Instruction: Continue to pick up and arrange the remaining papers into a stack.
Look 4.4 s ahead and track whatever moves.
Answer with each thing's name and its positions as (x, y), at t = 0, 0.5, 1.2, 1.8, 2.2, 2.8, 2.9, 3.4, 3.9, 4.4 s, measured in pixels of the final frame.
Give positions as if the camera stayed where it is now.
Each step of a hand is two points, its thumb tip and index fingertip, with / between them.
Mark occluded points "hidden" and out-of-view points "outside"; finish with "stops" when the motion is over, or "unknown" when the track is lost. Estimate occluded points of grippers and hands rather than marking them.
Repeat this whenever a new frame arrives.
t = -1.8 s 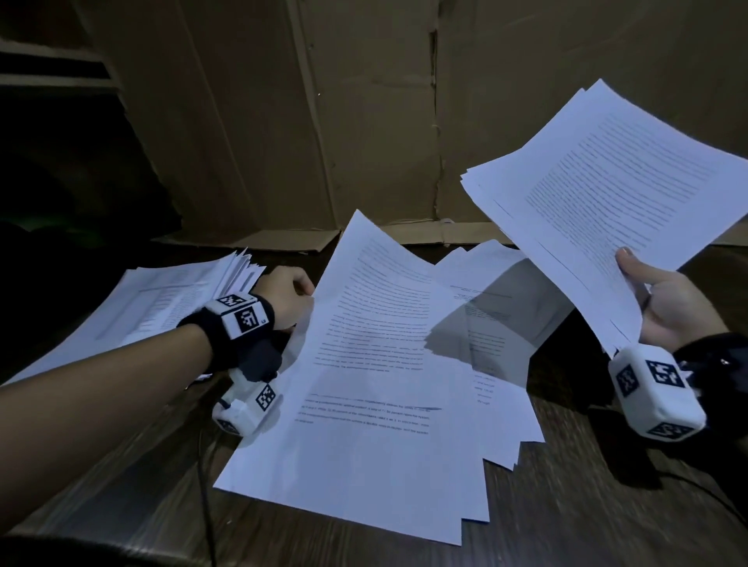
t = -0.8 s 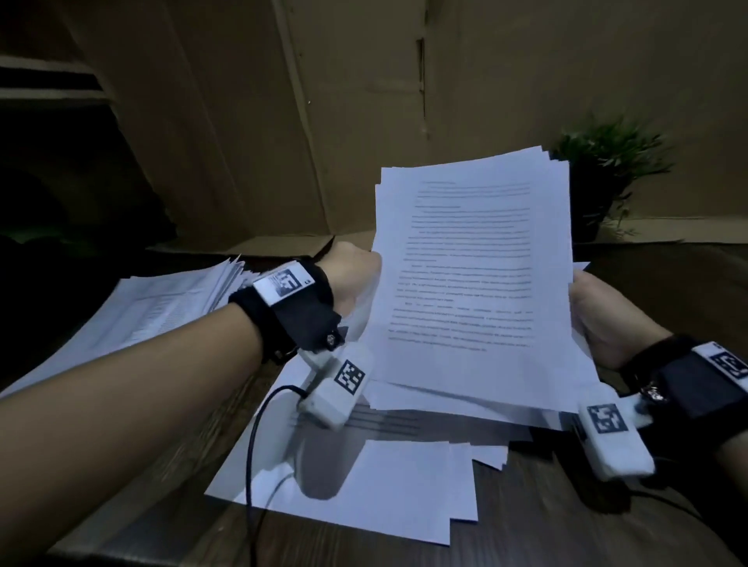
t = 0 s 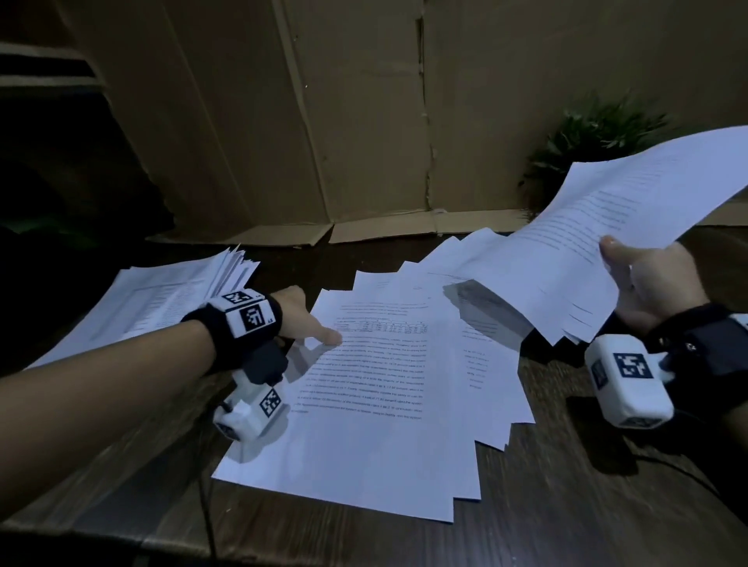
bundle of printed papers: (596, 228) (548, 288) (562, 221) (607, 188) (608, 187) (594, 194) (587, 198) (570, 206) (533, 234) (470, 275)
printed sheets with table: (356, 397) (342, 395) (331, 307) (388, 411) (379, 407) (381, 406) (381, 401) (324, 216) (454, 246) (470, 259)
left hand: (341, 341)/(302, 324) (320, 333)/(306, 326) (278, 265)/(271, 278) (360, 338)/(330, 328) (356, 339)/(339, 317) (362, 322)/(362, 310) (358, 315)/(349, 304) (291, 129)/(292, 103) (374, 194)/(365, 196) (406, 181)/(374, 179)
right hand: (601, 240)/(609, 217) (575, 284)/(567, 266) (602, 260)/(597, 239) (628, 237)/(637, 208) (629, 237)/(635, 211) (618, 245)/(623, 216) (617, 247)/(620, 217) (605, 244)/(603, 222) (529, 271)/(511, 245) (520, 286)/(501, 263)

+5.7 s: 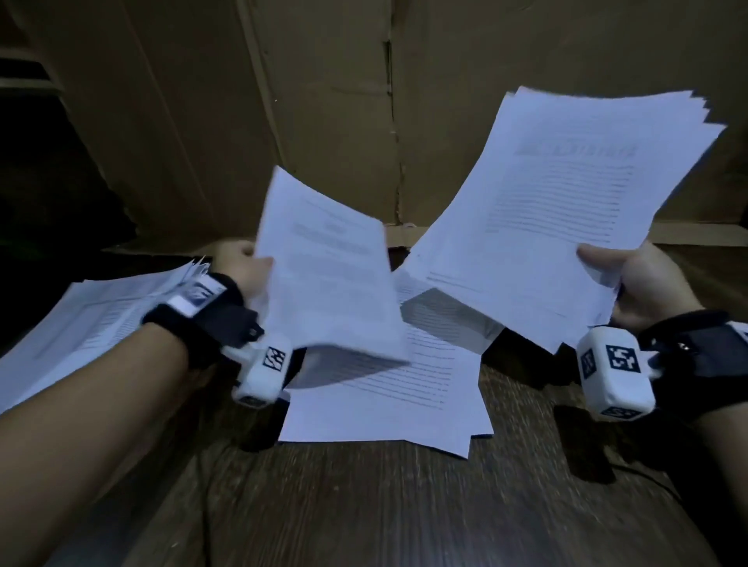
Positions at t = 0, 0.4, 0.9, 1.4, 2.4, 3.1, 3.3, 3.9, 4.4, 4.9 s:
bundle of printed papers: (561, 205) (442, 270) (445, 291) (605, 159) (636, 154) (606, 174) (608, 173) (604, 172) (601, 175) (462, 261)
printed sheets with table: (561, 199) (442, 258) hidden hidden hidden hidden hidden hidden hidden hidden
printed title sheet: (327, 269) (271, 162) (430, 274) (610, 153) (642, 148) (610, 168) (610, 168) (609, 167) (604, 169) (462, 252)
few loose text sheets: (392, 397) (392, 397) (392, 397) (395, 356) (380, 296) (375, 345) (385, 353) (365, 312) (341, 206) (339, 138)
left hand: (268, 259)/(269, 254) (277, 224)/(282, 216) (362, 264)/(350, 252) (343, 312)/(330, 304) (341, 271)/(335, 265) (337, 331)/(309, 338) (351, 343)/(326, 326) (330, 305)/(321, 280) (305, 235)/(320, 225) (336, 227)/(345, 225)
right hand: (577, 250)/(570, 220) (492, 293)/(470, 271) (518, 239)/(481, 250) (609, 215)/(583, 203) (622, 216)/(586, 208) (622, 217)/(586, 212) (615, 219)/(583, 215) (614, 225)/(586, 214) (608, 218)/(581, 221) (511, 278)/(493, 258)

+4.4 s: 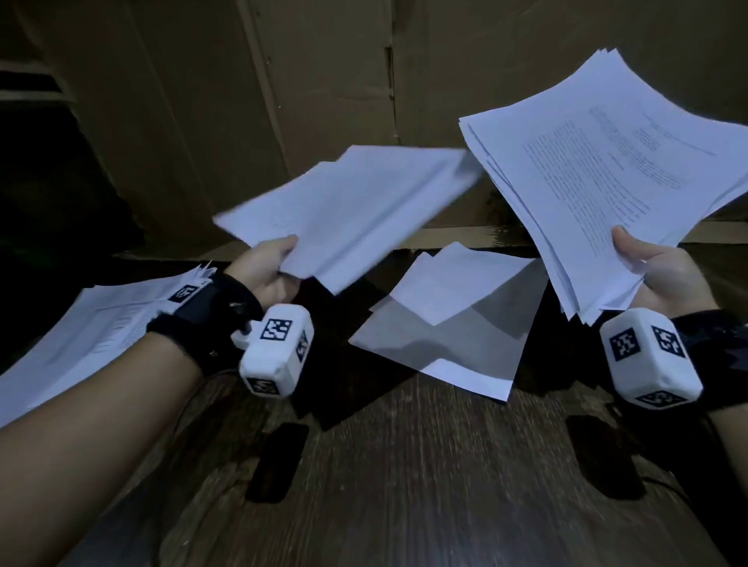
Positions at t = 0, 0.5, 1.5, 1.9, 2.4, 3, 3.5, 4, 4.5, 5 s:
bundle of printed papers: (602, 175) (465, 263) (425, 279) (352, 250) (320, 259) (287, 267) (301, 269) (333, 291) (324, 304) (332, 306)
printed title sheet: (605, 170) (465, 253) hidden hidden hidden hidden hidden hidden hidden hidden
few loose text sheets: (345, 210) (347, 136) (420, 261) hidden hidden hidden hidden hidden hidden hidden
few mostly blank sheets: (456, 318) (456, 318) (456, 318) (456, 318) (456, 318) (422, 314) (461, 266) (516, 101) (345, 288) (394, 292)
left hand: (309, 239)/(324, 229) (340, 230)/(348, 229) (374, 280)/(389, 253) (315, 270)/(323, 249) unknown
right hand: (610, 218)/(583, 222) (514, 279)/(496, 259) (491, 300)/(470, 272) (500, 263)/(471, 277) unknown

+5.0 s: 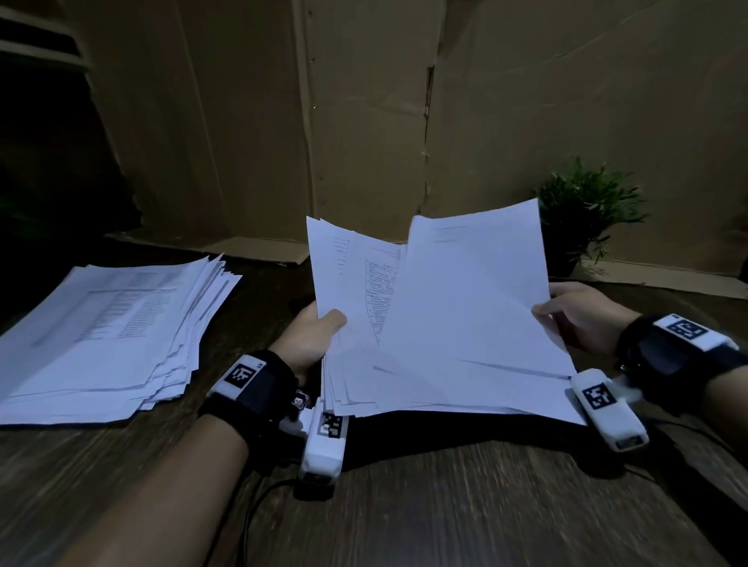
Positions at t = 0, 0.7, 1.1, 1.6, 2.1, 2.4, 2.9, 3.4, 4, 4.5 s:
bundle of printed papers: (362, 316) (400, 336) (398, 332) (417, 329) (407, 219) (363, 198) (278, 190) (211, 195) (148, 276) (123, 316)
few mostly blank sheets: (467, 310) (424, 331) (449, 321) (423, 322) (429, 204) (367, 184) (250, 175) hidden hidden hidden
left hand: (344, 314)/(360, 304) (359, 318)/(366, 301) (349, 316)/(363, 298) (353, 290)/(365, 282) (352, 247)/(353, 229) (300, 238)/(294, 214) (168, 271)/(271, 298) (81, 280)/(198, 297) (43, 336)/(59, 298) (7, 343)/(8, 332)
right hand: (540, 312)/(514, 302) (495, 321)/(507, 345) (528, 306)/(543, 323) (478, 333)/(467, 325) (470, 278)/(459, 258) (412, 247)/(404, 227) (352, 220)/(338, 200) (277, 228)/(266, 215) (201, 258)/(197, 259) (245, 291)/(245, 304)

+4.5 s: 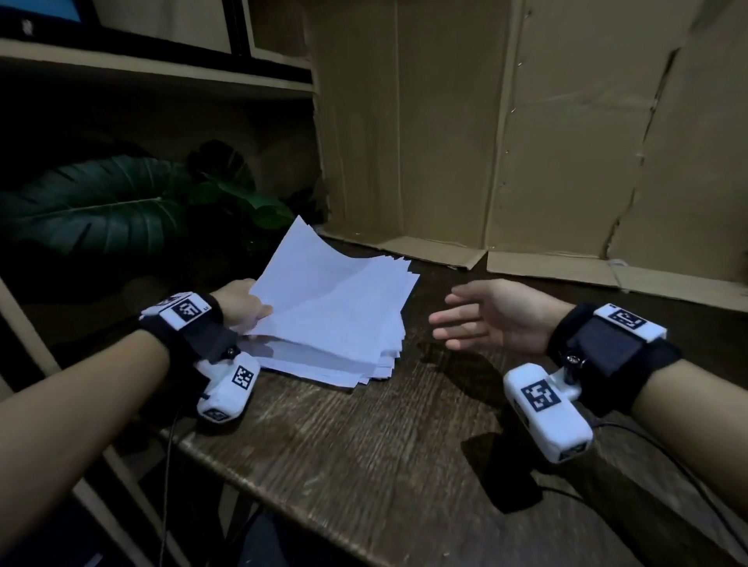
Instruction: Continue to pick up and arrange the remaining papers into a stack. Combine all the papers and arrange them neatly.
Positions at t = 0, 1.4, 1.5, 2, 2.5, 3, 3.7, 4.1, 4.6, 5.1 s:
bundle of printed papers: (337, 298) (380, 319) (416, 333) (695, 464) (675, 444) (733, 451) (715, 435) (710, 422) (703, 421) (701, 416)
thick pile of printed papers: (327, 360) (379, 388) (420, 411) outside outside outside outside outside outside outside
left hand: (270, 308)/(267, 299) (333, 327)/(311, 327) (361, 338)/(347, 335) (606, 442)/(562, 426) (609, 444)/(551, 384) outside outside outside outside outside
right hand: (452, 293)/(445, 304) (436, 336)/(445, 337) (474, 356)/(494, 357) outside outside/(735, 453) outside outside outside outside outside

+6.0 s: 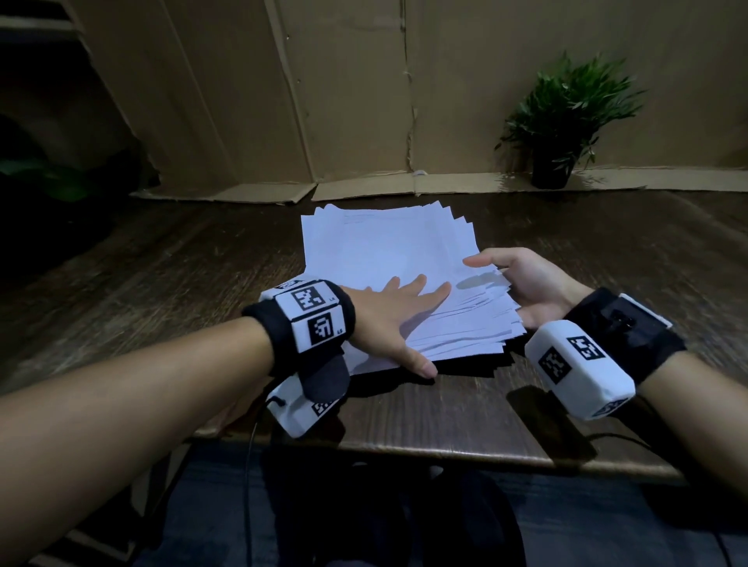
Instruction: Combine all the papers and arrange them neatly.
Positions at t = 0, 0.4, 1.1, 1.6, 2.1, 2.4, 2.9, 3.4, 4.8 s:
bundle of printed papers: (395, 267) (396, 262) (397, 259) (396, 269) (396, 271) (398, 263) (407, 270) (426, 140) (415, 135)
thick pile of printed papers: (456, 339) (452, 334) (454, 332) (395, 351) (396, 353) (398, 349) (410, 359) (426, 281) (418, 249)
left hand: (435, 372)/(447, 281) (425, 356)/(445, 279) (432, 341)/(439, 284) (328, 277)/(305, 297) (344, 291)/(309, 286) (344, 282)/(340, 282) (352, 287)/(370, 280) (368, 187)/(369, 142) (371, 178)/(358, 165)
right hand: (464, 269)/(438, 285) (468, 266)/(444, 282) (469, 264)/(448, 289) (457, 291)/(457, 307) (437, 283)/(447, 309) (462, 281)/(450, 295) (466, 282)/(453, 297) (469, 200)/(446, 176) (447, 180)/(458, 148)

